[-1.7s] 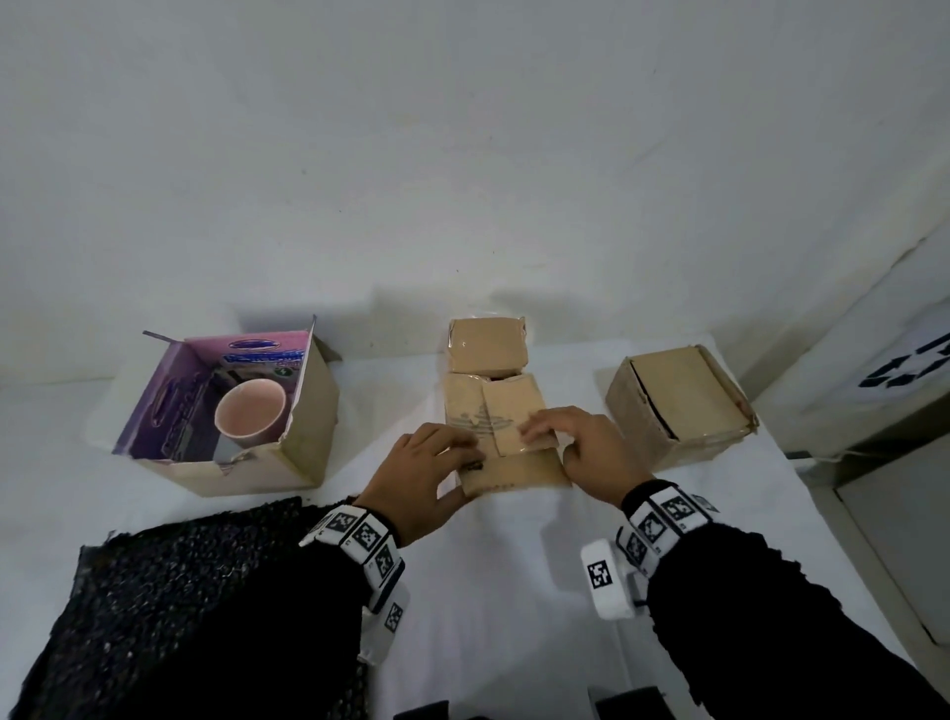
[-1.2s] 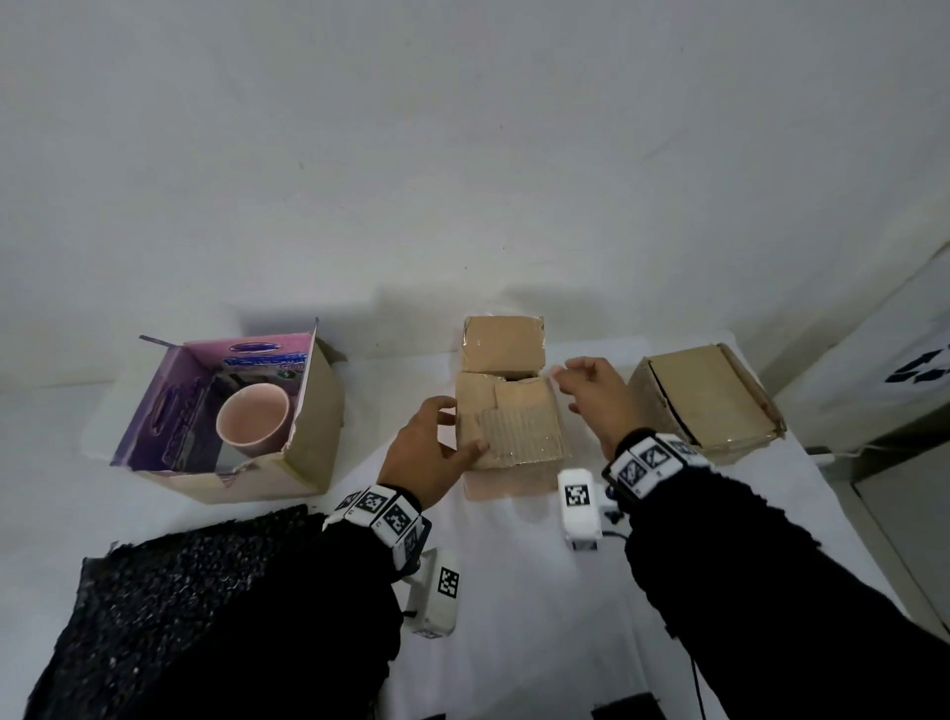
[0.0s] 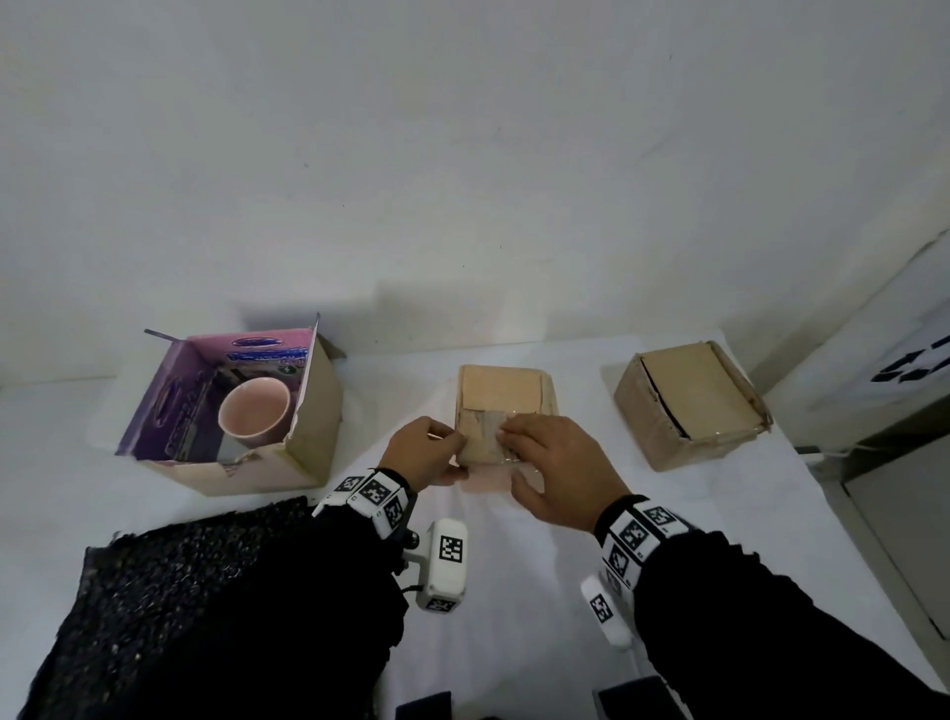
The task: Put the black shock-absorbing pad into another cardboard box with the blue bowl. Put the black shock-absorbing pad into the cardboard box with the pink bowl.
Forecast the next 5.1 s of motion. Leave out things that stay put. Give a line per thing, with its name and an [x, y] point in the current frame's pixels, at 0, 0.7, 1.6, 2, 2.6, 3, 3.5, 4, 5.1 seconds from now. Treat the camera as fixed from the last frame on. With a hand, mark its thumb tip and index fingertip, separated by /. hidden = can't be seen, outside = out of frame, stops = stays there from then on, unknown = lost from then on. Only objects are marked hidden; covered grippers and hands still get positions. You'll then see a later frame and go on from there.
black bubble-wrap pad: [171, 594] [171, 594] [171, 594] [228, 678] [191, 668] [237, 600] [167, 566] [156, 453] [206, 390]
left hand: [466, 438]/[454, 438] [487, 451]/[481, 407] [199, 647]/[203, 641] outside/[197, 710] [156, 654]/[159, 639] [153, 642]/[167, 574] [116, 564]/[100, 466] [111, 418]/[145, 404] [187, 406]/[201, 402]
right hand: [512, 470]/[506, 443] [527, 456]/[514, 445] outside/[277, 719] outside/[271, 719] [168, 700]/[199, 625] [276, 563]/[287, 534] [170, 533]/[187, 508] [161, 474]/[176, 429] [219, 395]/[247, 385]

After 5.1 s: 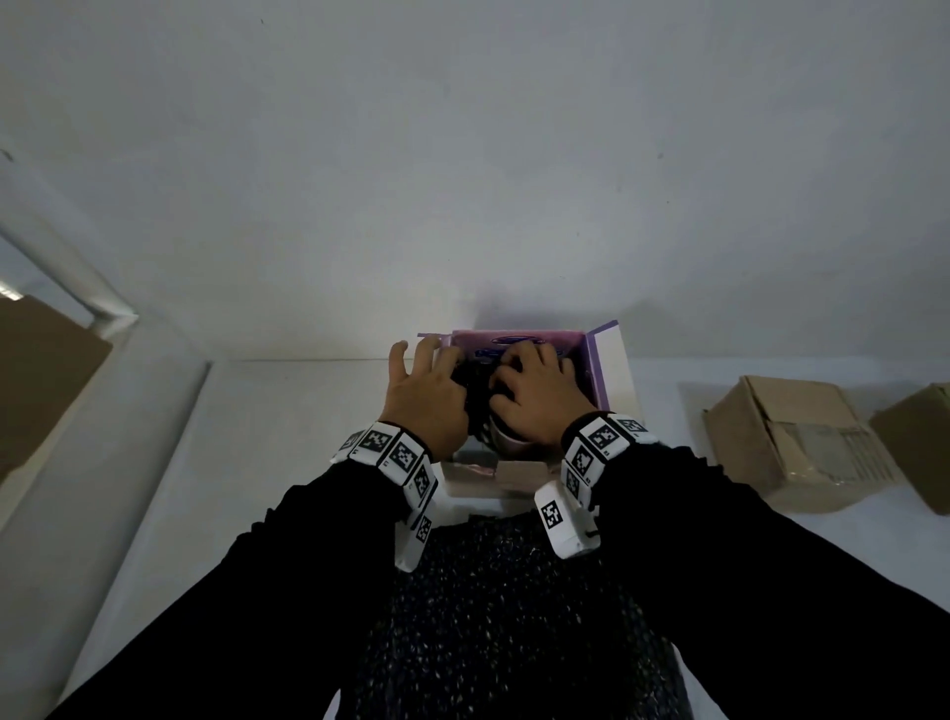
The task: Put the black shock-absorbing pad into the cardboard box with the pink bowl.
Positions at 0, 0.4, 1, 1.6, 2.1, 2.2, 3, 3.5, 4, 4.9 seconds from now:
black bubble-wrap pad: [505, 616] [505, 616] [508, 632] [520, 589] [540, 586] [541, 555] [557, 402] [521, 351] [513, 362] [544, 382]
left hand: [460, 404]/[459, 399] [461, 415]/[468, 403] [497, 562]/[501, 544] [538, 672]/[452, 547] [538, 606]/[535, 544] [557, 666]/[551, 551] [534, 387]/[531, 361] [496, 360]/[497, 353] [490, 393]/[496, 376] [503, 480]/[509, 471]
right hand: [493, 396]/[498, 384] [517, 387]/[502, 369] [545, 587]/[546, 571] [583, 600]/[607, 612] [595, 618]/[589, 604] [571, 660]/[594, 601] [569, 428]/[582, 380] [563, 350]/[552, 343] [539, 379]/[529, 346] [569, 506]/[558, 488]

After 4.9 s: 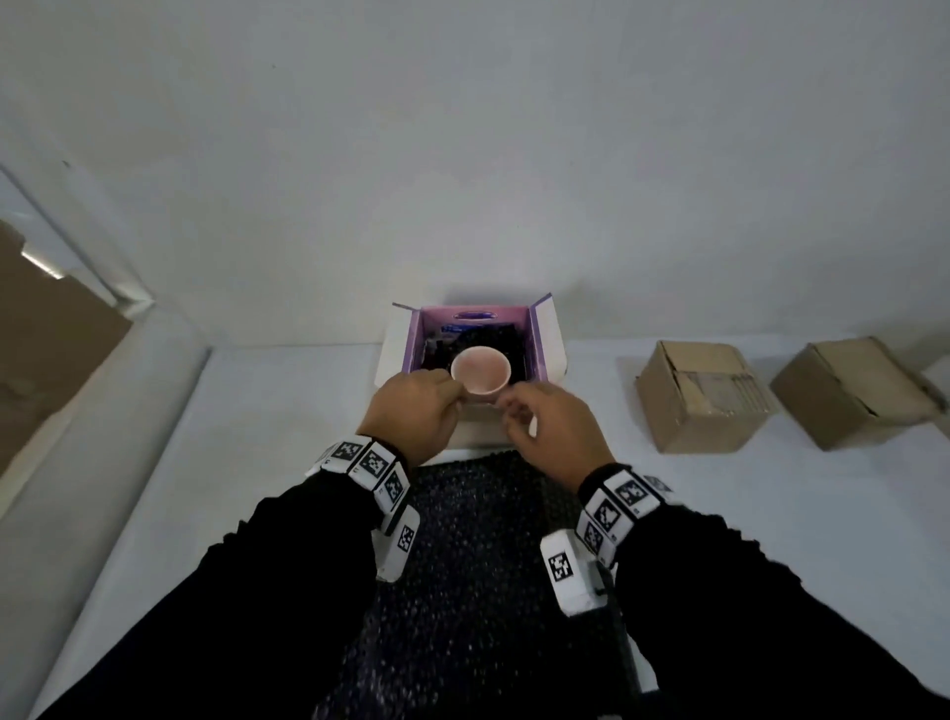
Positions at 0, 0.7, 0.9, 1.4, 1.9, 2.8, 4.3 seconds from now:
black bubble-wrap pad: [475, 572] [479, 511] [481, 454] [484, 410] [483, 412] [477, 401] [521, 393]
left hand: [457, 405]/[464, 405] [462, 547]/[441, 460] [441, 491]/[374, 437] [477, 432]/[464, 429] [481, 407]/[489, 411] [421, 394]/[416, 359] [453, 407]/[463, 382]
right hand: [509, 425]/[501, 412] [527, 517]/[519, 510] [562, 463]/[547, 455] [540, 450]/[552, 447] [513, 449]/[514, 453] [538, 421]/[547, 392] [519, 326]/[553, 296]

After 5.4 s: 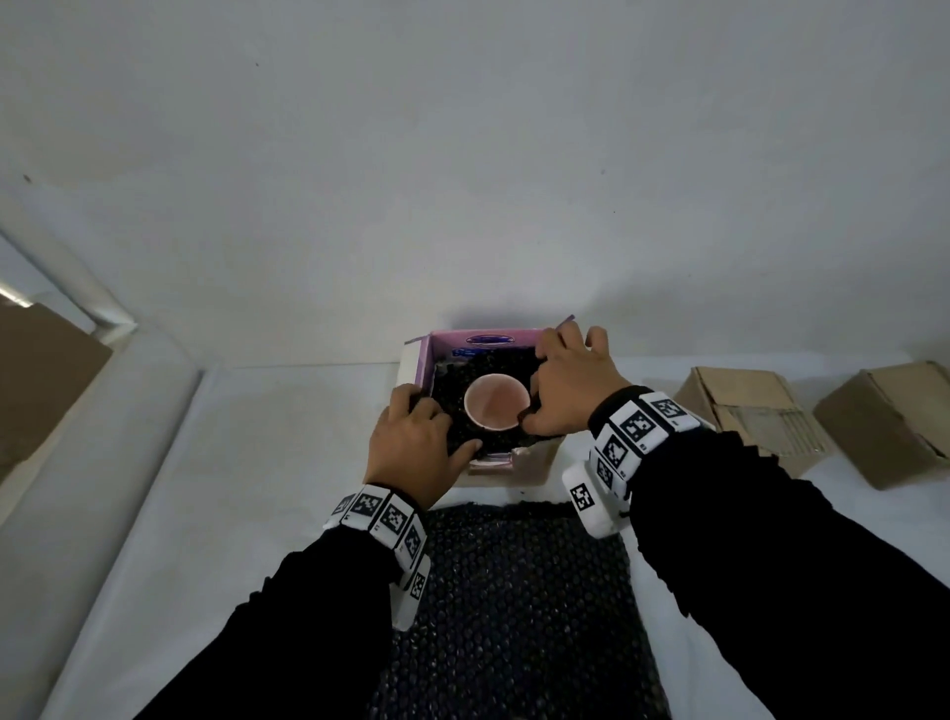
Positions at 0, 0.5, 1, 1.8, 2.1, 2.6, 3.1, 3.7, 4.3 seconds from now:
black bubble-wrap pad: [512, 438] [518, 435] [524, 432] [521, 439] [523, 437] [541, 422] [541, 422] [541, 422] hidden
black bubble-wrap pad: [512, 609] [512, 609] [512, 609] [512, 609] [512, 609] [512, 609] [489, 621] [491, 563] [489, 482]
left hand: [476, 446]/[440, 442] [471, 444]/[477, 439] [483, 434]/[473, 431] [475, 437]/[489, 441] [486, 433]/[473, 432] [456, 483]/[478, 467] [464, 622]/[458, 528] [465, 543]/[449, 518] [477, 506]/[443, 445]
right hand: [526, 422]/[548, 404] [531, 384]/[530, 368] [540, 383]/[549, 382] [553, 396]/[539, 383] [546, 393]/[544, 393] [547, 480]/[554, 473] [544, 614]/[548, 602] [541, 629]/[533, 533] [535, 552]/[530, 461]

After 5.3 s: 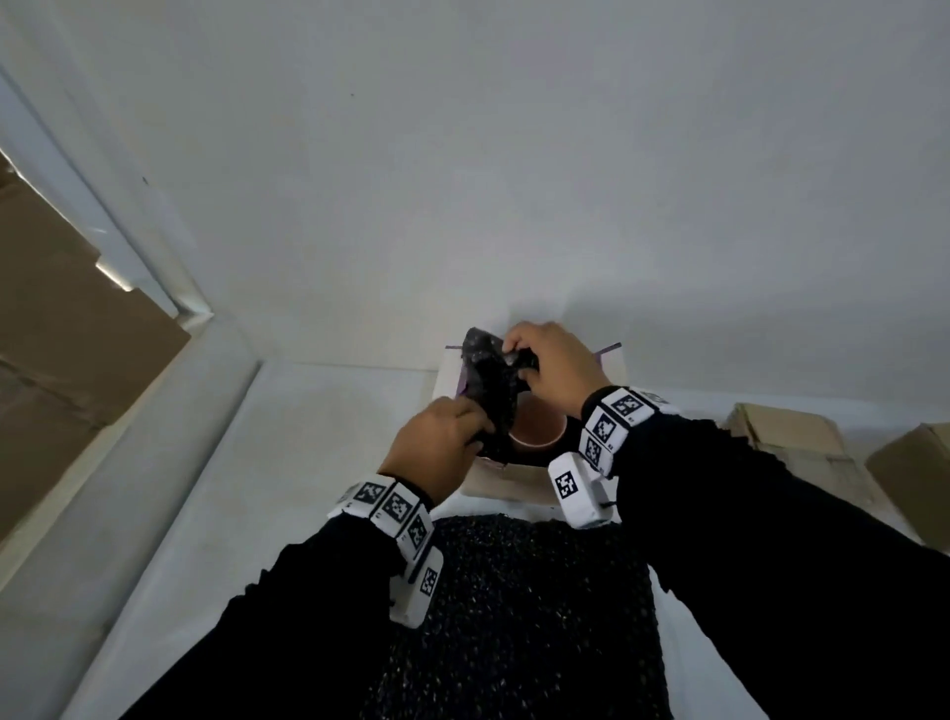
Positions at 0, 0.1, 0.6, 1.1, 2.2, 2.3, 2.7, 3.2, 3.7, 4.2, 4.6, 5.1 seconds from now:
black bubble-wrap pad: [491, 386] [486, 393] [487, 411] [485, 414] [488, 420] [489, 419] [487, 415] [489, 424] [489, 424] [489, 424] [489, 424] hidden
large black bubble-wrap pad: [520, 616] [520, 616] [520, 616] [520, 616] [520, 616] [520, 616] [520, 616] [520, 616] [515, 643] [507, 665] [496, 556] [534, 406]
left hand: [475, 444]/[488, 434] [486, 457]/[498, 448] [471, 434]/[467, 426] [500, 451]/[471, 471] [465, 462]/[469, 470] [454, 471]/[464, 480] [462, 461]/[491, 458] [479, 476]/[505, 452] [488, 584]/[496, 567] [488, 662]/[501, 600] [501, 568]/[493, 448] [477, 357]/[451, 352]
right hand: [527, 375]/[504, 352] [513, 388]/[491, 373] [503, 387]/[503, 357] [510, 403]/[481, 382] [519, 434]/[492, 426] [510, 417]/[495, 397] [524, 416]/[506, 401] [528, 448]/[533, 448] [580, 568]/[585, 538] [592, 637]/[574, 597] [567, 582]/[572, 554] [614, 359]/[612, 328]

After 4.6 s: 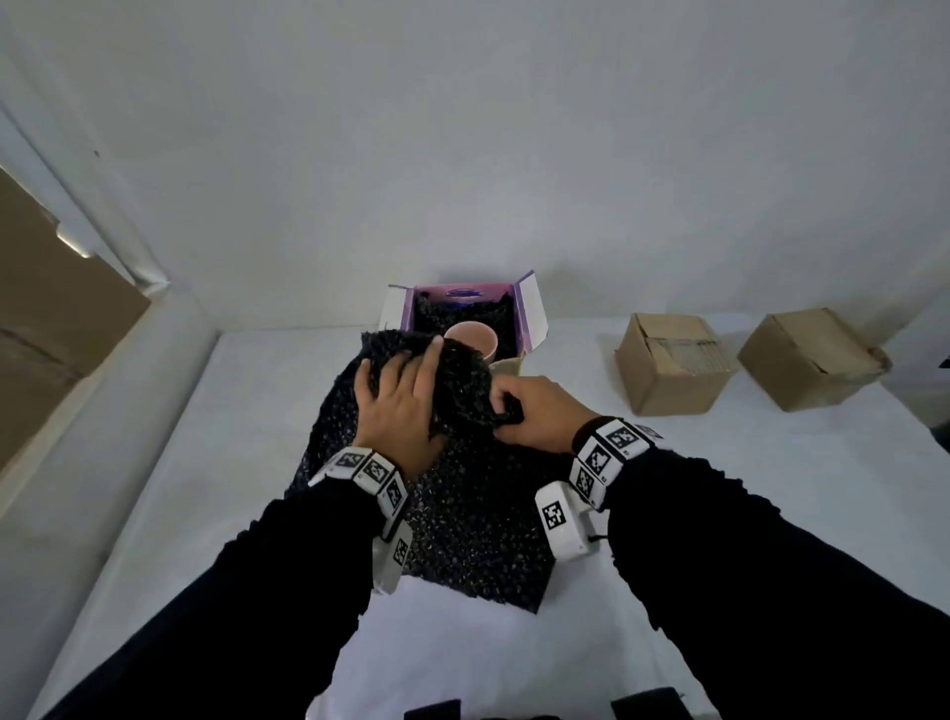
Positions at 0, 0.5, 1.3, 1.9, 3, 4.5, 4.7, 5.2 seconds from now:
large black bubble-wrap pad: [453, 468] [470, 327] [466, 302] [464, 329] [455, 358] [456, 387] [455, 382] [457, 374]
left hand: [449, 440]/[431, 342] [408, 262]/[388, 263] [438, 344]/[436, 339] [420, 394]/[425, 394] [427, 359]/[413, 358] [424, 355]/[425, 349] [422, 342]/[420, 343] [440, 349]/[421, 349]
right hand: [499, 437]/[499, 412] [511, 253]/[507, 230] [488, 336]/[480, 323] [505, 389]/[502, 387] [483, 339]/[477, 329] [477, 344]/[472, 338] [486, 343]/[492, 346] [474, 335]/[496, 337]

